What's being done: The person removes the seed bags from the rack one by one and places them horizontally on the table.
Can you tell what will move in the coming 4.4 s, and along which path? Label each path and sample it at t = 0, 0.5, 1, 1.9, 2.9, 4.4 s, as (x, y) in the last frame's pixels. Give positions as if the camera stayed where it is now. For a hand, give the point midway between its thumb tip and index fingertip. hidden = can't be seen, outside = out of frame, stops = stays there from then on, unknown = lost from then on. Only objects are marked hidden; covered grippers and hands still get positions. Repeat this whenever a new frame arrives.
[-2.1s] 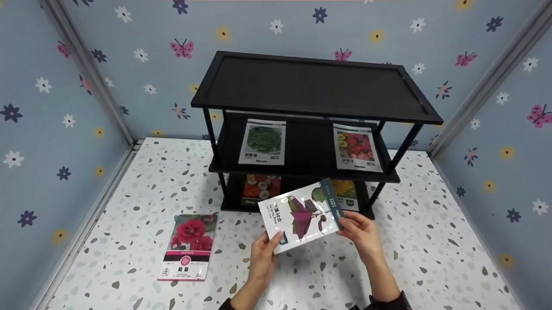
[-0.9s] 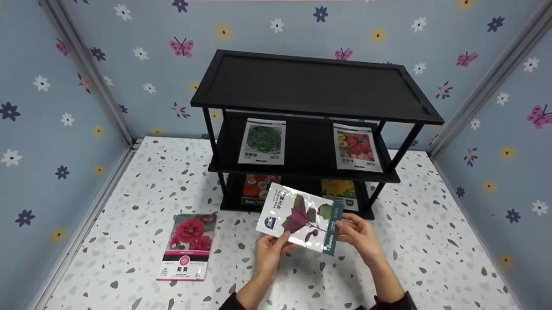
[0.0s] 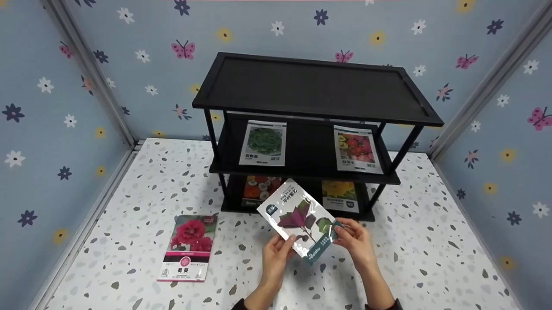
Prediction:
purple-leaf seed packet: (298, 220) (293, 220) (300, 224) (296, 229) (256, 235) (240, 245)
left hand: (286, 228) (287, 236) (284, 238) (269, 234) (229, 237) (213, 246)
right hand: (329, 220) (320, 227) (320, 225) (312, 231) (271, 236) (255, 247)

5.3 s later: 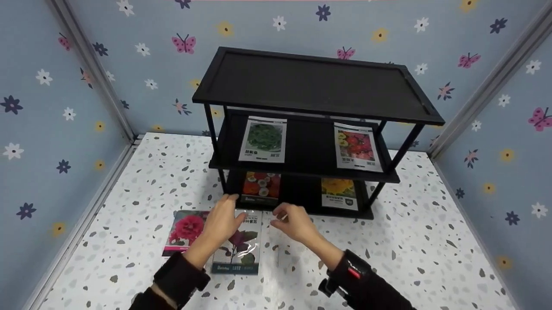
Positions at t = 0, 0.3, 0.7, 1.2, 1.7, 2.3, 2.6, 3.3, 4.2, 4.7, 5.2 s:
green mint seed packet: (264, 139) (264, 139) (264, 139) (264, 139) (265, 141) (270, 146) (276, 143) (290, 159) (298, 189) stops
left hand: (236, 200) (245, 180) (247, 150) (248, 141) (242, 139) (240, 151) (246, 145) (261, 165) (266, 194) (281, 207) (283, 210)
right hand: (266, 214) (272, 187) (279, 155) (280, 144) (280, 145) (285, 150) (293, 149) (309, 175) (314, 210) (315, 210) (313, 214)

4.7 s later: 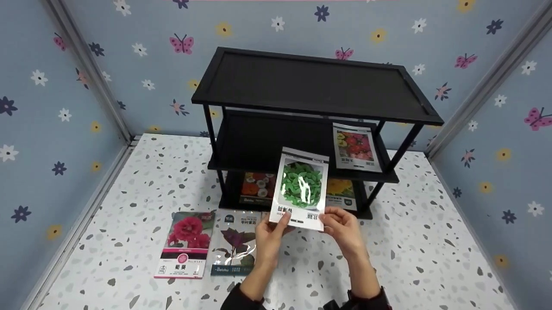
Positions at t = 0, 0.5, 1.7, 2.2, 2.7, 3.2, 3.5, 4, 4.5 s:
green mint seed packet: (300, 189) (300, 192) (304, 216) (301, 197) (293, 200) (297, 216) (298, 223) (294, 213) (291, 211)
left hand: (281, 208) (283, 211) (273, 220) (281, 211) (272, 209) (277, 214) (278, 221) (286, 222) (295, 230)
right hand: (315, 211) (313, 215) (332, 206) (328, 203) (321, 207) (327, 208) (329, 212) (325, 209) (321, 212)

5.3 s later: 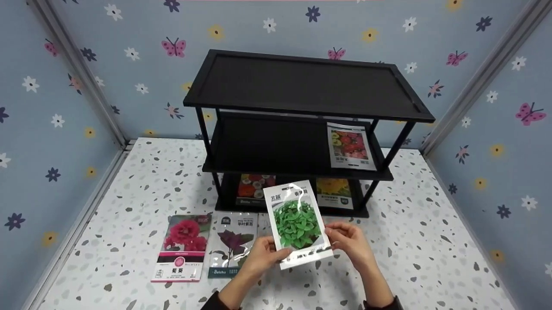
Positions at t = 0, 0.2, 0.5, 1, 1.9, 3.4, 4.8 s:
green mint seed packet: (297, 224) (296, 224) (297, 219) (294, 225) (287, 240) (292, 245) (292, 245)
left hand: (286, 244) (284, 244) (277, 234) (268, 235) (261, 253) (272, 238) (330, 152)
right hand: (320, 225) (318, 228) (317, 229) (312, 236) (303, 248) (312, 237) (357, 152)

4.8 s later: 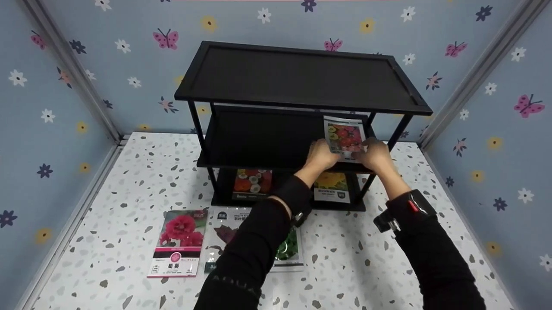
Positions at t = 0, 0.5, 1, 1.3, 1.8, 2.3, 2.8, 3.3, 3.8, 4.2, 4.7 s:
multicolored flower seed packet: (347, 139) (347, 139) (344, 140) (339, 144) (334, 143) (326, 152) (317, 178) (309, 197) (309, 199) (308, 196) (307, 201)
right hand: (354, 146) (353, 146) (353, 144) (354, 146) (346, 151) (342, 161) (333, 188) (325, 208) (323, 212) stops

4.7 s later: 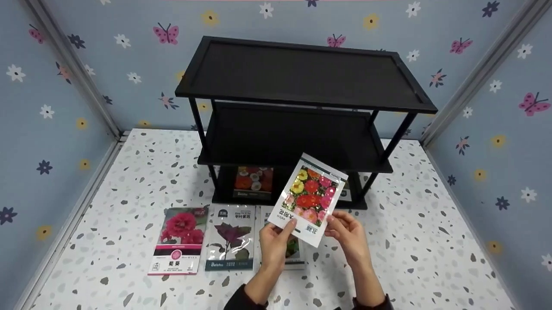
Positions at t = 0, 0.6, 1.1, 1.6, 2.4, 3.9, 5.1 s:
multicolored flower seed packet: (309, 199) (307, 219) (306, 218) (307, 206) (301, 207) (300, 212) (315, 227)
left hand: (287, 214) (279, 225) (278, 220) (286, 217) (279, 216) (292, 222) (298, 235)
right hand: (325, 213) (340, 205) (338, 207) (341, 206) (334, 211) (332, 210) (333, 222)

